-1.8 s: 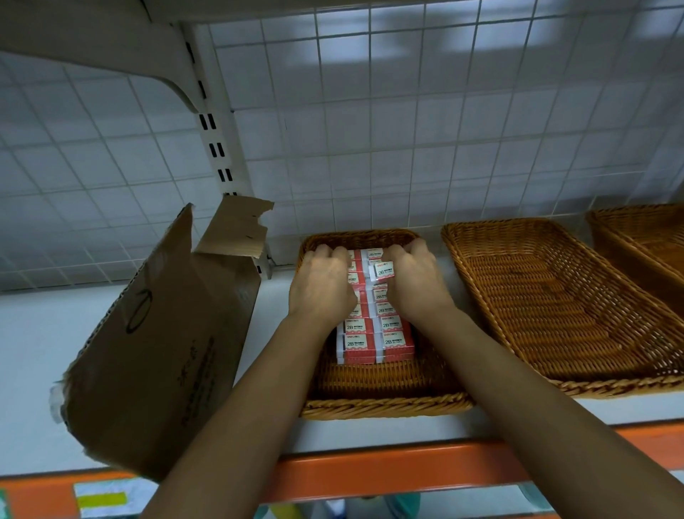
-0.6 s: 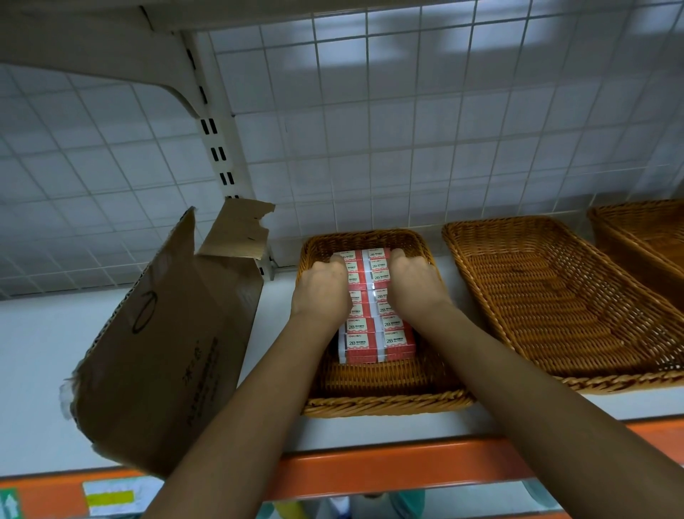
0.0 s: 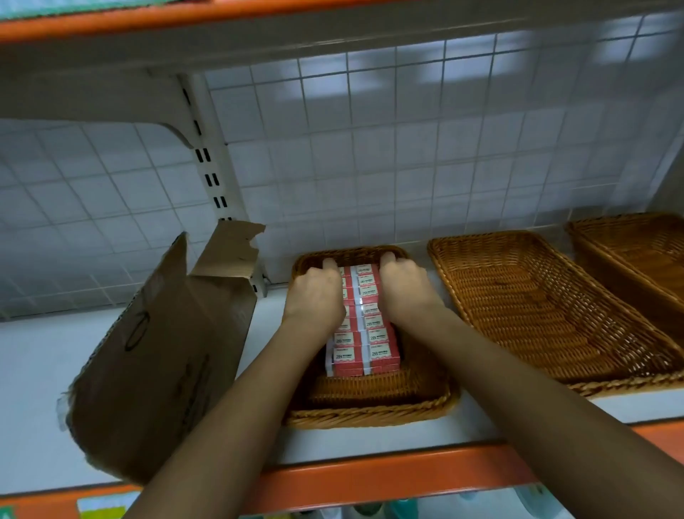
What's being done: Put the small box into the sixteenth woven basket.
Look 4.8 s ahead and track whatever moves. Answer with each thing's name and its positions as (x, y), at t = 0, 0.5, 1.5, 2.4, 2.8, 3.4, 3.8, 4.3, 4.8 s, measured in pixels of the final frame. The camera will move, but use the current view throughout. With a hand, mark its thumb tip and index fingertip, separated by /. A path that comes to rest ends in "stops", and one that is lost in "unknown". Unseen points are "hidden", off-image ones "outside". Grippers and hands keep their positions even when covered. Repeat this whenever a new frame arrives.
small red and white box: hidden hidden hidden hidden hidden outside outside outside (616, 385)
small red and white box: hidden hidden hidden hidden hidden outside outside outside (640, 362)
left hand: (339, 295)/(329, 270) (573, 259)/(559, 238) outside outside outside outside outside outside (623, 391)/(596, 352)
right hand: (378, 287)/(383, 264) (585, 262)/(584, 241) outside outside outside outside outside outside (647, 372)/(606, 345)

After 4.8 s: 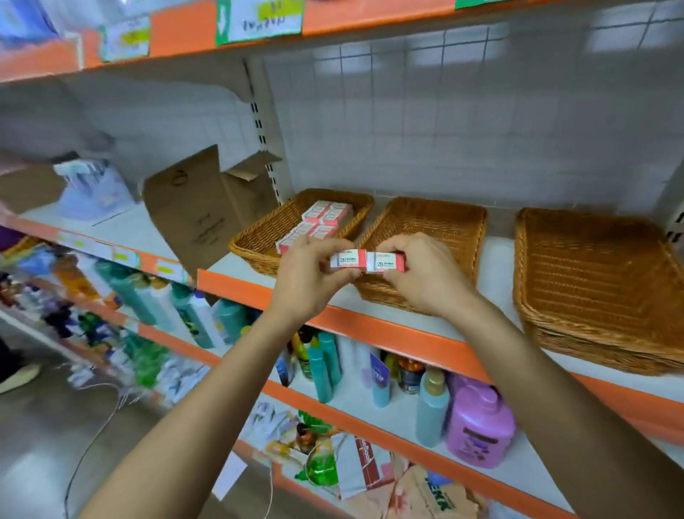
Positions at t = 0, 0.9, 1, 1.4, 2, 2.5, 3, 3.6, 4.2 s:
small red and white box: (348, 259) (308, 215) (304, 213) (305, 221) stops
small red and white box: (386, 262) (331, 219) (326, 216) (327, 223) stops
left hand: (358, 268)/(357, 246) (307, 220)/(312, 204) (304, 218)/(310, 206) (302, 223)/(307, 213) (305, 218)/(307, 211) (303, 220)/(307, 208) (301, 218)/(305, 211) (301, 215)/(304, 211) (446, 223)/(449, 214)
right hand: (384, 267)/(373, 248) (322, 219)/(330, 209) (319, 218)/(328, 204) (324, 224)/(332, 215) (325, 225)/(332, 215) (329, 225)/(333, 215) (327, 224)/(334, 214) (322, 223)/(333, 207) (451, 231)/(462, 217)

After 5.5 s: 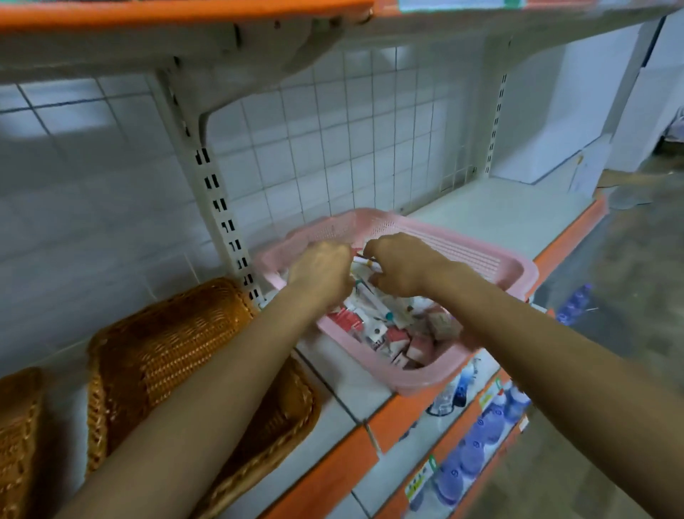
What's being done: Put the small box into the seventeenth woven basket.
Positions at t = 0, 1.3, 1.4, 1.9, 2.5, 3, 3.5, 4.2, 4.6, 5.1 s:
small red and white box: hidden (329, 257) (324, 256) (304, 262) (114, 481) outside outside outside outside outside
small red and white box: hidden (343, 245) (342, 236) (335, 245) (184, 411) outside outside outside outside outside
left hand: (342, 272)/(344, 257) (338, 256)/(322, 247) (334, 258)/(320, 245) (313, 264)/(307, 249) (140, 473)/(128, 455) outside outside outside outside outside
right hand: (370, 272)/(366, 254) (342, 240)/(335, 237) (341, 237)/(336, 234) (339, 256)/(328, 253) (161, 428)/(129, 406) outside outside outside outside outside

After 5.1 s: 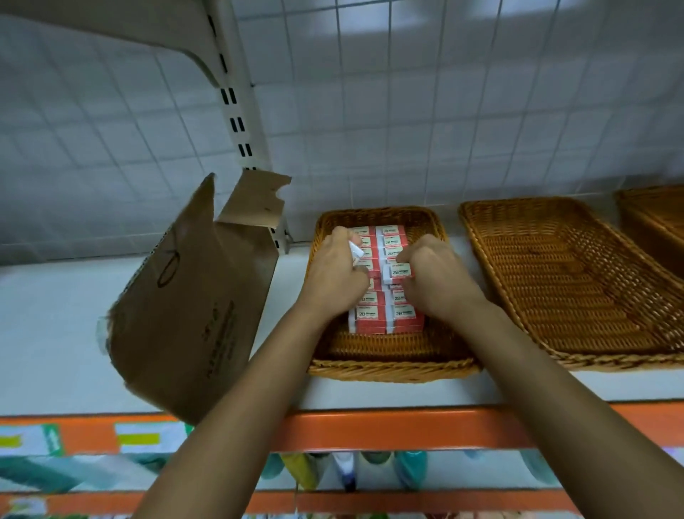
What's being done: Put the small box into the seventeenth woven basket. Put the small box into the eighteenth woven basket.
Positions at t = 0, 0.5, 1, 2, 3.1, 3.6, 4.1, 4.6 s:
small red and white box: (356, 253) (361, 254) (367, 264) (368, 277) (369, 278) (365, 278) stops
left hand: (363, 265)/(360, 243) (369, 254)/(361, 238) (363, 259)/(364, 241) (361, 276)/(351, 254) (365, 278)/(352, 253) (431, 257)/(422, 233) outside outside
right hand: (401, 276)/(400, 253) (399, 278)/(396, 248) (402, 277)/(397, 260) (406, 277)/(409, 263) (403, 271)/(406, 258) (446, 258)/(448, 232) outside outside

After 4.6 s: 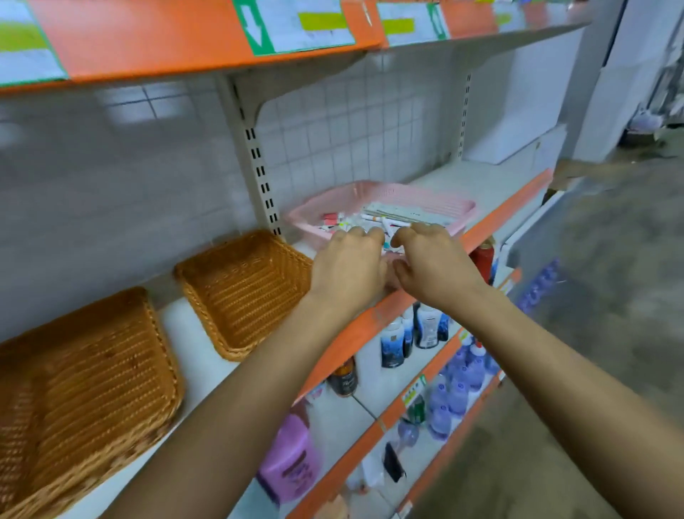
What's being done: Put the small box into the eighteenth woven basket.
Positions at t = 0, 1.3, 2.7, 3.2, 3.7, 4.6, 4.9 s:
small red and white box: hidden hidden (327, 203) (279, 259) (139, 426) outside outside
small red and white box: hidden (336, 213) (350, 184) (302, 232) (174, 367) outside outside
left hand: (382, 253)/(376, 235) (334, 218)/(330, 219) (337, 212)/(327, 198) (297, 271)/(290, 247) (172, 421)/(152, 408) outside outside
right hand: (396, 258)/(396, 239) (337, 220)/(330, 216) (358, 185)/(336, 182) (311, 247)/(285, 237) (166, 376)/(148, 377) outside outside

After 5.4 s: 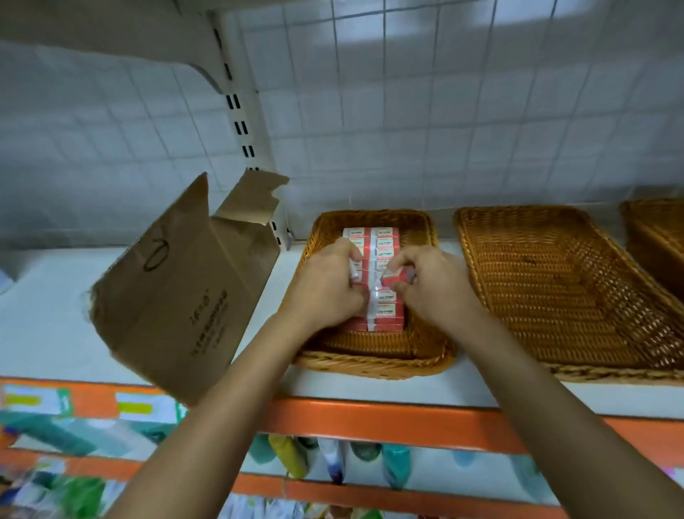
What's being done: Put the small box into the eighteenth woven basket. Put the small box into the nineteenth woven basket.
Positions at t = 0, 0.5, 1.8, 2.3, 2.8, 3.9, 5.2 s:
small red and white box: (356, 270) (340, 268) (348, 287) (348, 290) (347, 292) (395, 300) hidden
small red and white box: (398, 277) (383, 290) (380, 291) (379, 291) (378, 292) (423, 303) hidden
left hand: (359, 285)/(360, 254) (355, 274)/(353, 244) (361, 289)/(348, 260) (356, 291)/(350, 260) (350, 288)/(349, 273) outside outside
right hand: (389, 282)/(386, 262) (386, 290)/(379, 280) (376, 297)/(387, 261) (375, 296)/(385, 261) (385, 294)/(390, 270) outside outside

